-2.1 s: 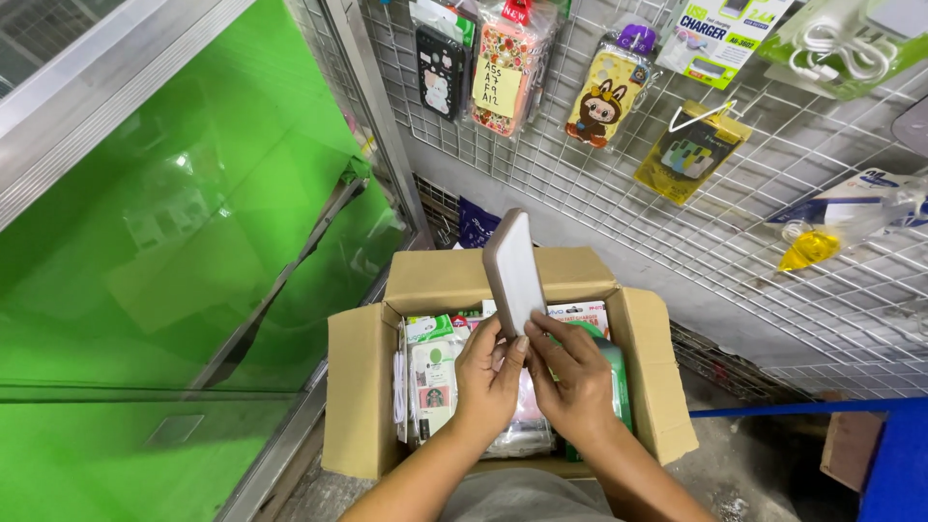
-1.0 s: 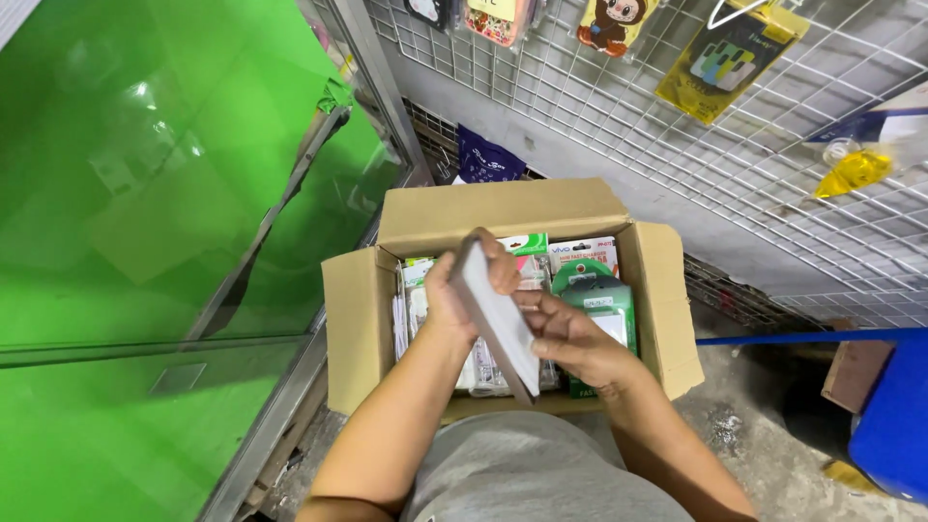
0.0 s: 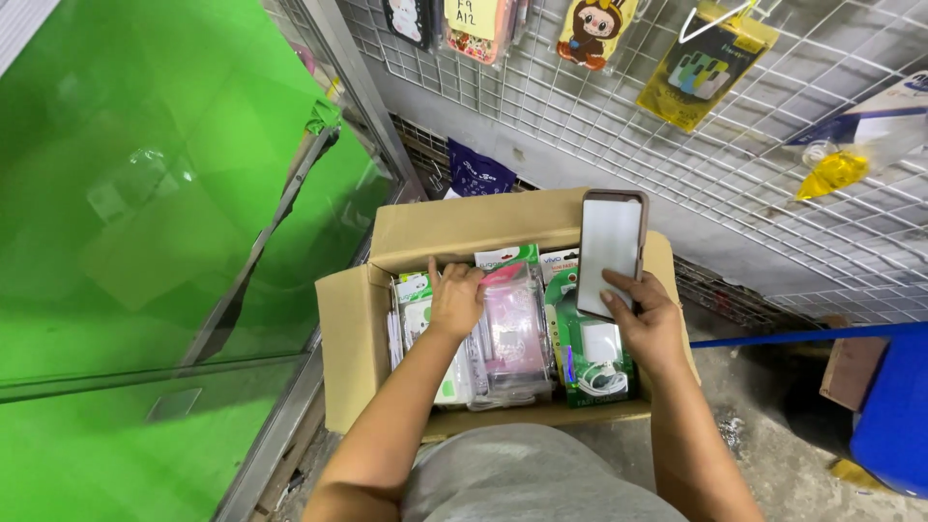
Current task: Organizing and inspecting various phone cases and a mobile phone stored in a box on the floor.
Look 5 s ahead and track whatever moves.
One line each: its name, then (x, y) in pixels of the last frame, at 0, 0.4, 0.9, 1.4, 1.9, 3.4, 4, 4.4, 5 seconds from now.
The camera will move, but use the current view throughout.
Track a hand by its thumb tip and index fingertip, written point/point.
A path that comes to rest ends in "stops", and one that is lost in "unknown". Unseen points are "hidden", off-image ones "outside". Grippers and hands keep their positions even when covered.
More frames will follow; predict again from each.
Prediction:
brown floral Eiffel Tower phone case: (610, 254) (532, 257) (591, 163) (529, 305) (535, 314) (503, 274) (506, 227) (496, 243) (503, 230)
clear sleeve with pink CASE header: (513, 328) (529, 308) (566, 227) (437, 176) (442, 165) (448, 191) (498, 229) (490, 241) (495, 211)
left hand: (481, 292)/(482, 279) (496, 270)/(493, 248) (508, 324)/(518, 282) (451, 285)/(455, 262) (461, 287)/(468, 263) (475, 312)/(440, 231) (508, 350)/(511, 275) (484, 307)/(489, 296) (499, 316)/(440, 269)
right hand: (606, 296)/(606, 276) (549, 300)/(549, 282) (585, 214)/(585, 198) (568, 324)/(559, 314) (561, 333)/(554, 321) (527, 366)/(546, 266) (545, 308)/(555, 280) (537, 303)/(532, 296) (520, 295)/(527, 287)

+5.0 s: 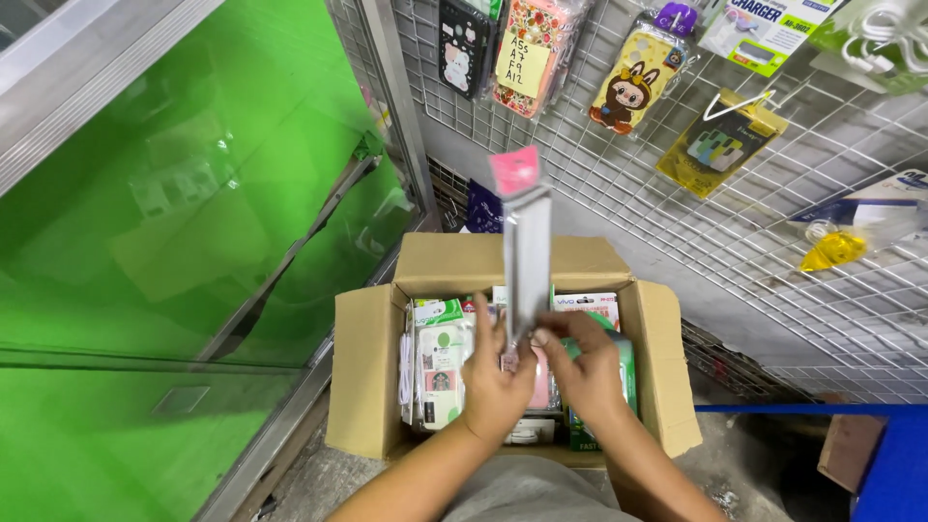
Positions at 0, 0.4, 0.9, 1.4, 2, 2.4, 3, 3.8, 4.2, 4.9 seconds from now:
brown floral Eiffel Tower phone case: (528, 268) (556, 272) (556, 223) (575, 182) (578, 146) (588, 125) (593, 124) (637, 96) stops
clear sleeve with pink CASE header: (525, 249) (563, 257) (562, 209) (584, 169) (587, 133) (597, 112) (600, 113) (640, 89) stops
pink phone case: (538, 380) (538, 380) (538, 380) (538, 380) (538, 380) (538, 380) (538, 380) (538, 380) (594, 307) (574, 368)
clear sleeve with green-white header: (538, 377) (538, 377) (538, 377) (538, 377) (538, 377) (538, 377) (538, 377) (538, 377) (610, 282) (585, 355)
left hand: (524, 346)/(474, 295) (516, 326)/(482, 272) (525, 271)/(527, 256) (534, 222)/(541, 203) (529, 192)/(536, 170) (535, 171)/(542, 149) (548, 170)/(553, 150) (576, 165)/(560, 135) (550, 286)/(559, 263) (555, 393)/(513, 327)
right hand: (546, 328)/(552, 322) (558, 324)/(551, 308) (553, 276)/(552, 253) (591, 192)/(601, 175) (606, 124)/(652, 61) (619, 107)/(683, 40) (617, 113)/(658, 82) (568, 393)/(578, 373) (561, 377)/(568, 357) (530, 349)/(540, 339)

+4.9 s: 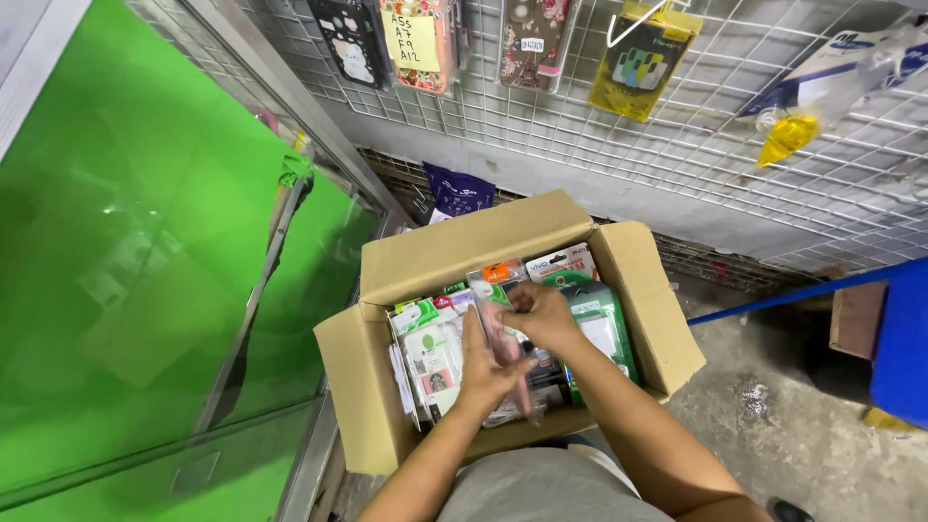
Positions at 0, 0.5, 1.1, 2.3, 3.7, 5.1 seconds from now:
pink phone case: (510, 348) (424, 306) (379, 295) (568, 297) (468, 303) (475, 317)
clear sleeve with green-white header: (506, 339) (409, 290) (358, 280) (392, 294) hidden hidden
left hand: (531, 358)/(474, 305) (412, 306)/(447, 248) (367, 301)/(378, 217) (350, 288)/(358, 280) (494, 332)/(461, 281) (490, 333)/(474, 299)
right hand: (500, 320)/(508, 308) (499, 347)/(498, 314) (503, 351)/(482, 343) (631, 312)/(632, 285) (514, 340)/(517, 287) (521, 336)/(513, 299)

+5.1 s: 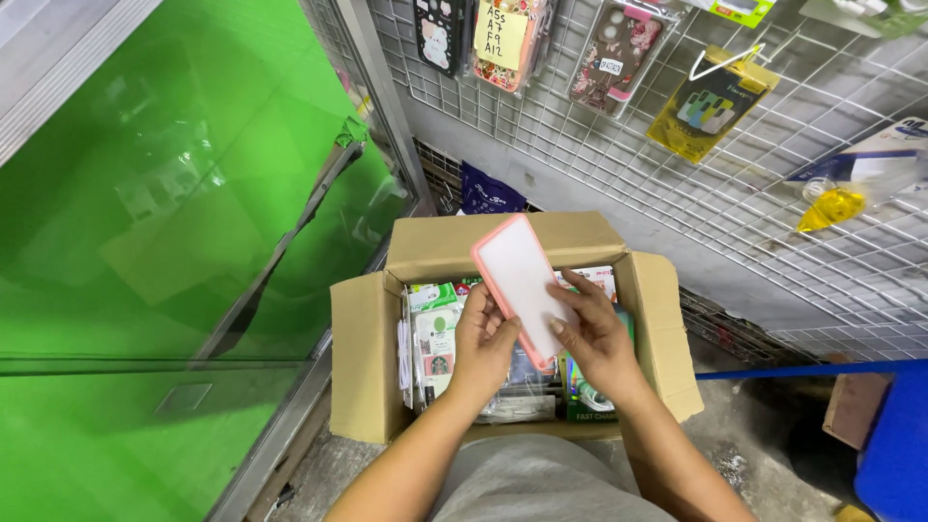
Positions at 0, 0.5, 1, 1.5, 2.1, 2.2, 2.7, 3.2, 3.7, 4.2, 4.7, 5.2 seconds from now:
pink phone case: (525, 290) (530, 304) (584, 315) (606, 321) (580, 305) (557, 306) (573, 257) (565, 350) (562, 347) (549, 339) (558, 332) (531, 310)
clear sleeve with green-white header: hidden hidden (515, 323) (519, 330) (526, 297) (531, 286) (552, 223) (474, 217) (483, 213) (463, 228) (495, 238) (480, 243)
left hand: (518, 320)/(510, 285) (521, 308)/(507, 279) (517, 300)/(489, 266) (507, 324)/(483, 283) (497, 293)/(497, 261) (501, 290)/(497, 250) (506, 344)/(519, 304) (482, 290)/(486, 273) (496, 301)/(508, 272) (501, 323)/(476, 245) (515, 343)/(503, 248) (500, 330)/(471, 244)
right hand: (550, 327)/(549, 291) (567, 330)/(565, 308) (589, 334)/(589, 303) (611, 332)/(611, 304) (582, 321)/(589, 288) (560, 324)/(562, 288) (580, 258)/(585, 253) (579, 345)/(572, 335) (566, 342)/(564, 334) (552, 331)/(559, 296) (561, 321)/(574, 284) (569, 388)/(564, 296)

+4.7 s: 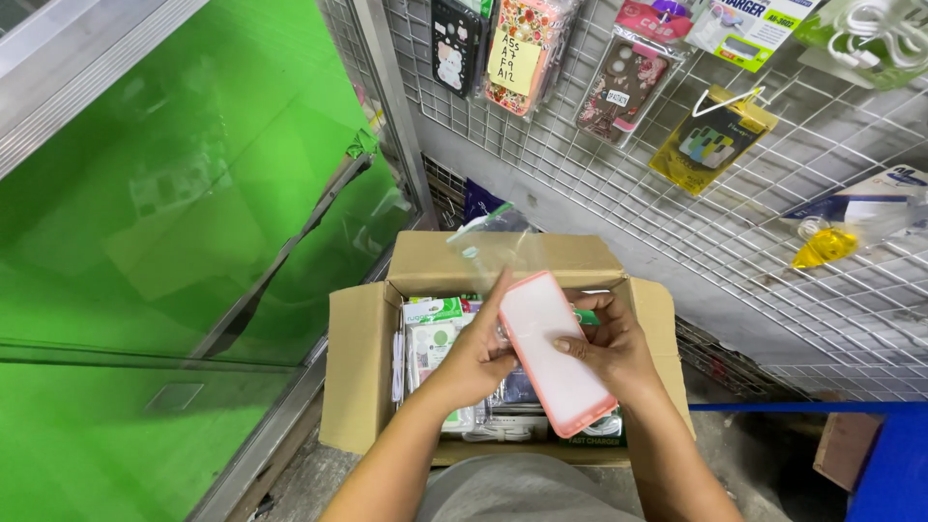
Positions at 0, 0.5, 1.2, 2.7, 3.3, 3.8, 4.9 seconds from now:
pink phone case: (557, 354) (530, 327) (510, 303) (571, 262) (598, 138) (604, 71) (620, 88)
clear sleeve with green-white header: (500, 258) (484, 259) (512, 319) (585, 241) (622, 99) (626, 26) (631, 63)
left hand: (515, 362)/(508, 268) (500, 348)/(476, 262) (513, 392)/(513, 297) (513, 324)/(492, 272) (524, 227)/(530, 192) (532, 177)/(543, 141) (567, 152)/(568, 132)
right hand: (560, 343)/(575, 307) (565, 410)/(565, 318) (558, 394)/(557, 319) (547, 327)/(539, 306) (572, 212)/(636, 160) (606, 127)/(660, 61) (543, 295)/(571, 261)

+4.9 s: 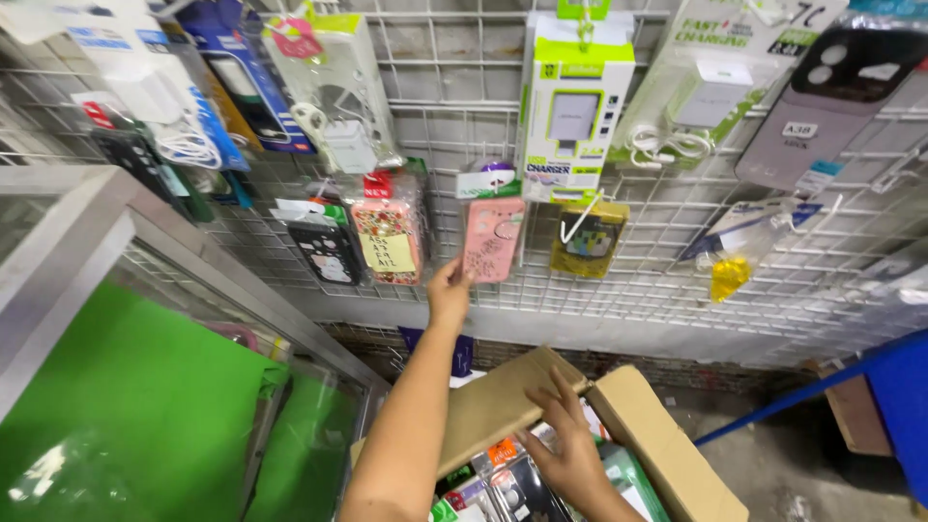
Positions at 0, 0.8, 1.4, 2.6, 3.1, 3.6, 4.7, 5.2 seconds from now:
pink phone case: (492, 239) (516, 263) stops
clear sleeve with green-white header: (490, 228) (523, 272) stops
dark phone case with white insert: (522, 493) (550, 515) (539, 516) outside outside outside outside outside
clear sleeve with pale pink hang tab: (519, 486) (545, 507) (535, 505) outside outside outside outside outside
left hand: (474, 272)/(465, 254) (503, 412)/(493, 399) (537, 510)/(515, 496) (416, 510)/(433, 460) outside/(436, 482) outside/(482, 497) outside/(472, 491) outside/(358, 492)
right hand: (522, 437)/(530, 392) outside/(555, 491) outside/(551, 468) outside outside (560, 498)/(561, 497) (570, 493)/(569, 483) (583, 503)/(591, 494)

